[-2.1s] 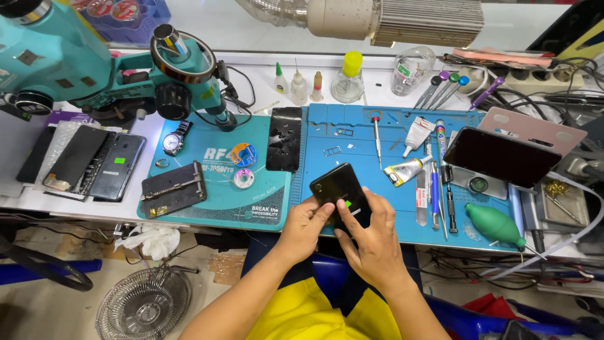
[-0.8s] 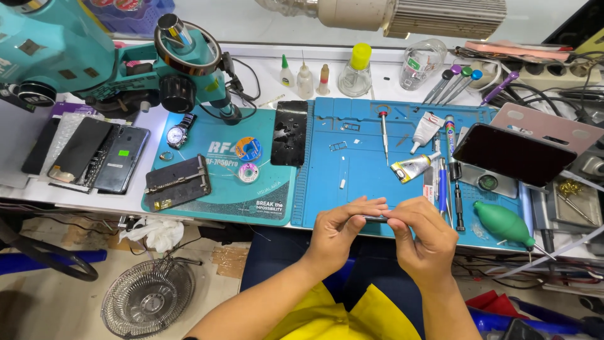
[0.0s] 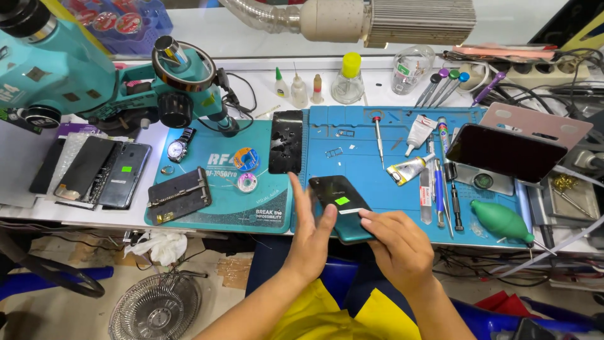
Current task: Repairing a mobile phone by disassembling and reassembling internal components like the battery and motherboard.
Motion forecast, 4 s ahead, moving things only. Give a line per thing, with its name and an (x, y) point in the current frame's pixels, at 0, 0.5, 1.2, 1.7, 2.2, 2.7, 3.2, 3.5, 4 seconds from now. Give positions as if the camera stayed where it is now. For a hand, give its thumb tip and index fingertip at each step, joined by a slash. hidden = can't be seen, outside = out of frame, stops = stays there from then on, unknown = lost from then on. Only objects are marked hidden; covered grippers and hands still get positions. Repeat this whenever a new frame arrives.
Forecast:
black smartphone with green sticker: (343, 208) (333, 202) (318, 187) (307, 185) (286, 168) (355, 198) (374, 205) stops
small SIM card tray: (333, 152) (333, 152) (333, 152) (333, 152) (363, 161) (393, 170) (399, 198) (398, 198) hidden
left hand: (329, 206)/(299, 173) (319, 197)/(330, 196) (313, 185)/(314, 180) (306, 184)/(306, 174) (281, 177)/(274, 154) (348, 202)/(351, 193) (373, 210)/(375, 202) stops
right hand: (366, 234)/(361, 221) (335, 206)/(338, 201) (336, 215)/(341, 213) (317, 197)/(328, 193) (341, 155)/(336, 151) (404, 164)/(402, 155) (401, 198)/(402, 186) (403, 200)/(400, 194) (402, 212)/(396, 205)

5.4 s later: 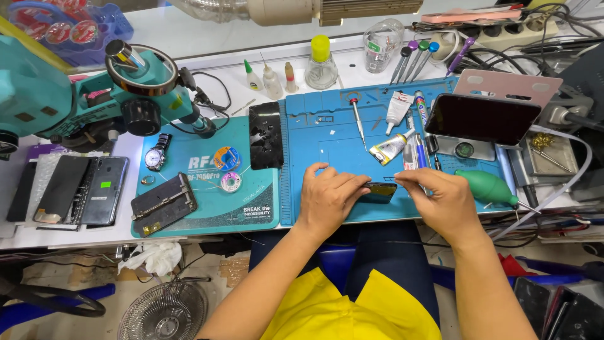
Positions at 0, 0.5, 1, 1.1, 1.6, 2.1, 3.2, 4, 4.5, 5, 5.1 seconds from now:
black smartphone with green sticker: (364, 191) (367, 191) (366, 190) (366, 191) (368, 192) (366, 188) (367, 193) (370, 190) (371, 193) (294, 166) (292, 162)
left hand: (369, 187)/(368, 179) (369, 188)/(368, 180) (368, 188)/(368, 181) (368, 188)/(368, 181) (369, 189)/(368, 181) (368, 185)/(367, 176) (369, 189)/(368, 182) (369, 189)/(368, 182) (369, 194)/(366, 171) (291, 164)/(295, 158) (293, 164)/(295, 159)
right hand: (403, 177)/(397, 178) (402, 179)/(394, 188) (395, 179)/(393, 190) (400, 178)/(396, 187) (400, 176)/(399, 180) (430, 170)/(428, 167) (398, 175)/(397, 171) (384, 186)/(381, 186) (381, 192)/(381, 195) (317, 179)/(326, 168) (312, 174)/(323, 163)

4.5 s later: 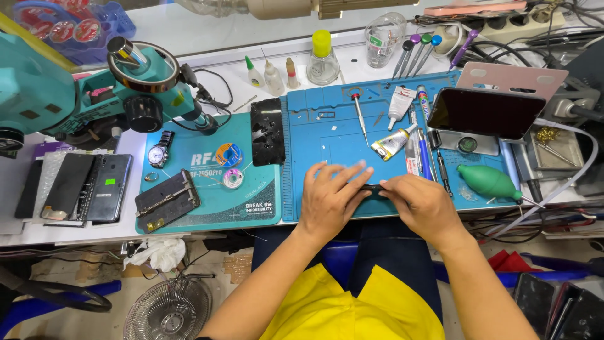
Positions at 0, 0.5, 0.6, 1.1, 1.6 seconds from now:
black smartphone with green sticker: (372, 189) (295, 162) (293, 158) (299, 162) (295, 162)
left hand: (370, 190)/(366, 167) (293, 160)/(296, 154) (294, 160)/(297, 155) stops
right hand: (383, 187)/(382, 191) (317, 175)/(327, 164) (313, 170)/(324, 159) (316, 177)/(322, 159) (325, 181)/(326, 174)

